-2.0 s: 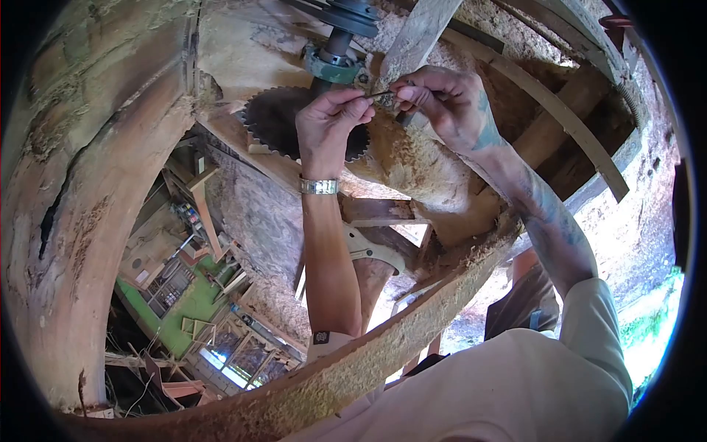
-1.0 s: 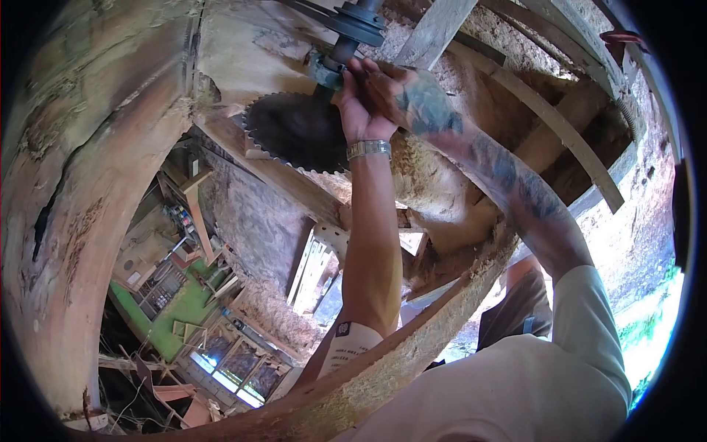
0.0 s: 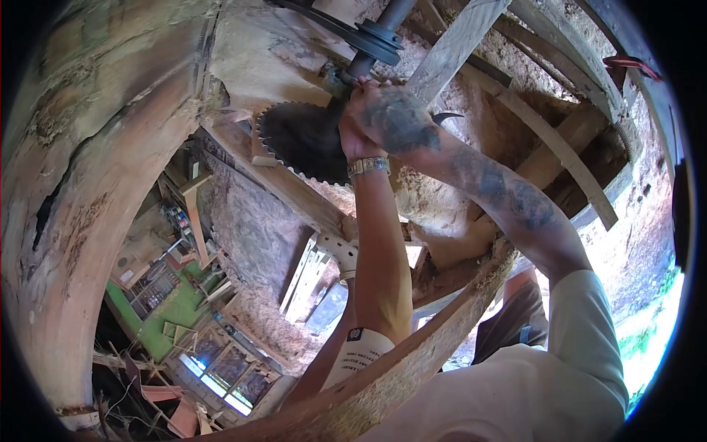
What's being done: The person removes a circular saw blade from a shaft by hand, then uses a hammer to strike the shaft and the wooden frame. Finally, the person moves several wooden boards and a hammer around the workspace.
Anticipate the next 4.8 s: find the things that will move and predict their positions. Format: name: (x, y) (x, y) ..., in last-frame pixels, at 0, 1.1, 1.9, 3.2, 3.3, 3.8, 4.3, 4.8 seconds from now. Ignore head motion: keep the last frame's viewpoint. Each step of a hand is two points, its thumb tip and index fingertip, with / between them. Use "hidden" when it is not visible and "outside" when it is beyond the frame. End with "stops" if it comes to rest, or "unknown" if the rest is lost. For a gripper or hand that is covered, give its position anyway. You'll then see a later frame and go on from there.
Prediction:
left hand: (349, 91)/(358, 80) (352, 92)/(363, 88) (253, 133)/(240, 128) (281, 131)/(282, 130) (280, 127)/(275, 127) (276, 127)/(264, 125) (275, 128)/(265, 124) (255, 141)/(263, 129)
right hand: (364, 109)/(370, 92) (366, 110)/(375, 98) (361, 94)/(363, 101) (355, 90)/(357, 104) (351, 100)/(359, 98) (339, 112)/(357, 105) (361, 86)/(364, 104) (349, 94)/(357, 110)

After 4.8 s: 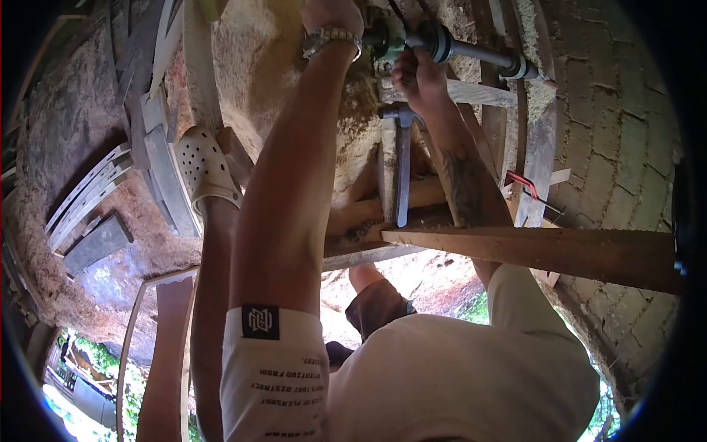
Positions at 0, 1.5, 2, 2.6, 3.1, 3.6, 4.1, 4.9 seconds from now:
left hand: outside (340, 8)/(325, 2) (341, 3)/(323, 1) (340, 2)/(324, 3) (343, 3)/(332, 5) (342, 8)/(329, 4) outside outside
right hand: (415, 47)/(402, 58) (415, 50)/(411, 56) (408, 48)/(417, 52) (413, 55)/(420, 49) (413, 58)/(417, 53) (413, 63)/(408, 50) (414, 54)/(421, 45) (415, 44)/(416, 35)

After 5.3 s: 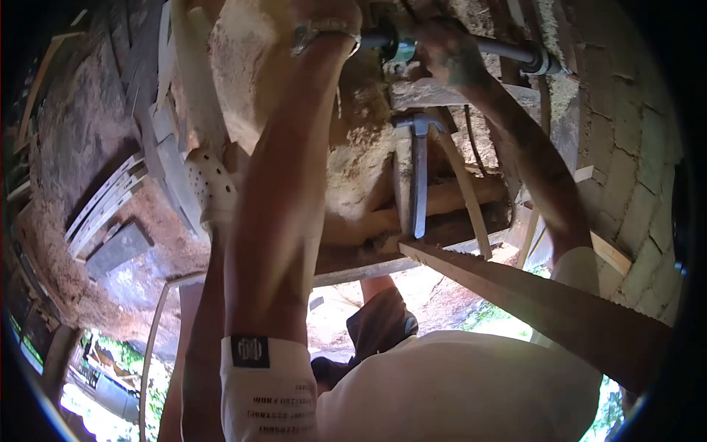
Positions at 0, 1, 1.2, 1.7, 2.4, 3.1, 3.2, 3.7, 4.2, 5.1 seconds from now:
left hand: outside outside (333, 0)/outside (334, 22)/(327, 17) (343, 4)/outside outside (333, 1)/outside (332, 7)/outside stops
right hand: (424, 49)/(415, 29) (423, 43)/(411, 47) (426, 42)/(414, 55) (430, 48)/(425, 58) (421, 60)/(410, 60) (431, 57)/(417, 64) (428, 62)/(413, 71) (416, 60)/(406, 65) (427, 62)/(418, 73) (423, 63)/(408, 76)

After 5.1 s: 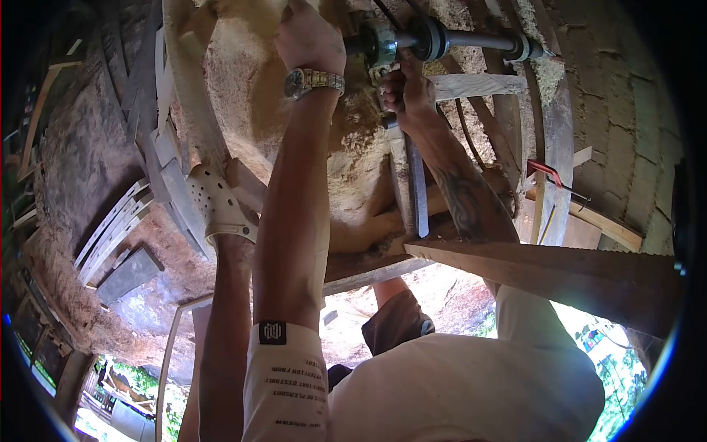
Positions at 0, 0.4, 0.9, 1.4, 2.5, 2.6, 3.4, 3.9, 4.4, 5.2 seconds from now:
circular saw blade: hidden hidden (326, 101) (308, 42) (325, 100) (325, 100) hidden hidden hidden (322, 88)
left hand: (312, 18)/outside (312, 17)/outside (307, 4)/outside (333, 74)/(311, 50) (319, 15)/(294, 3) (319, 13)/(294, 2) (325, 15)/(299, 1) (325, 19)/(296, 3) (311, 9)/outside outside/(294, 1)
right hand: (404, 61)/(391, 76) (405, 56)/(391, 68) (412, 69)/(399, 81) (411, 79)/(407, 88) (406, 71)/(404, 76) (404, 71)/(404, 75) (402, 71)/(410, 51) (397, 70)/(397, 71) (407, 57)/(408, 58) (413, 59)/(417, 58)

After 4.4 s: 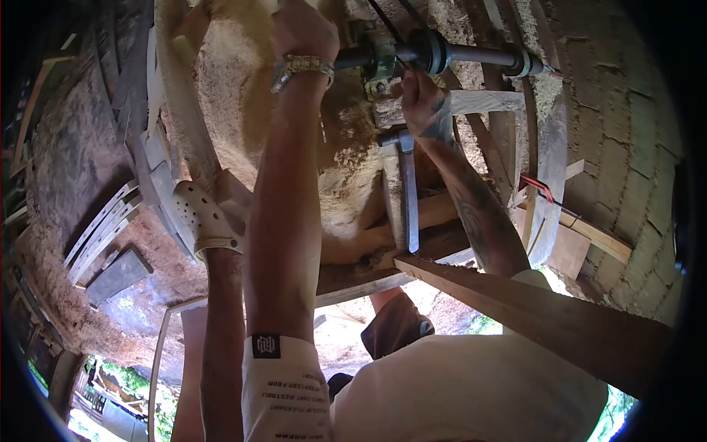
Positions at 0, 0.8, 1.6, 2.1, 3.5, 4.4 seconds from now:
circular saw blade: hidden (317, 104) (306, 75) (310, 75) (316, 80) (321, 114)
left hand: (309, 18)/(286, 4) (297, 7)/(291, 9) (289, 5)/(283, 4) (291, 7)/(284, 5) (299, 7)/(293, 9) (304, 14)/(306, 3)
right hand: (408, 75)/(408, 75) (413, 78)/(417, 76) (407, 51)/(403, 45) (407, 51)/(402, 47) (380, 66)/(400, 44) (370, 72)/(397, 71)

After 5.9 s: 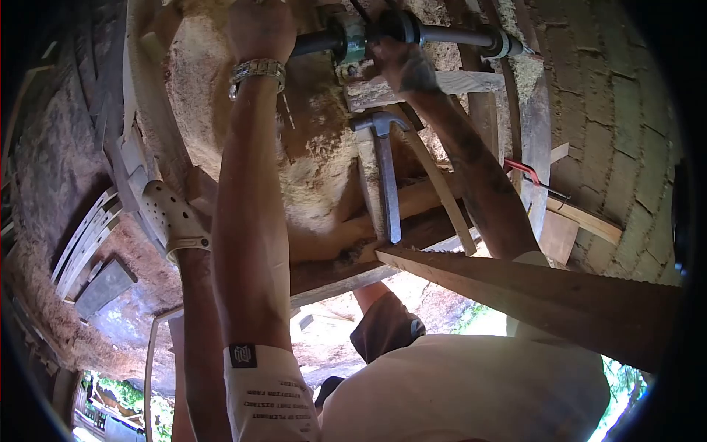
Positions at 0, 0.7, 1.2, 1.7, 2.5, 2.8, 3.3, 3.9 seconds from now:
right hand: (373, 56)/(378, 49) (345, 64)/(379, 43) (342, 59)/(368, 48) (357, 56)/(365, 53) (373, 48)/(372, 54) (377, 45)/(378, 44) (378, 50)/(377, 38) (353, 60)/(368, 42)

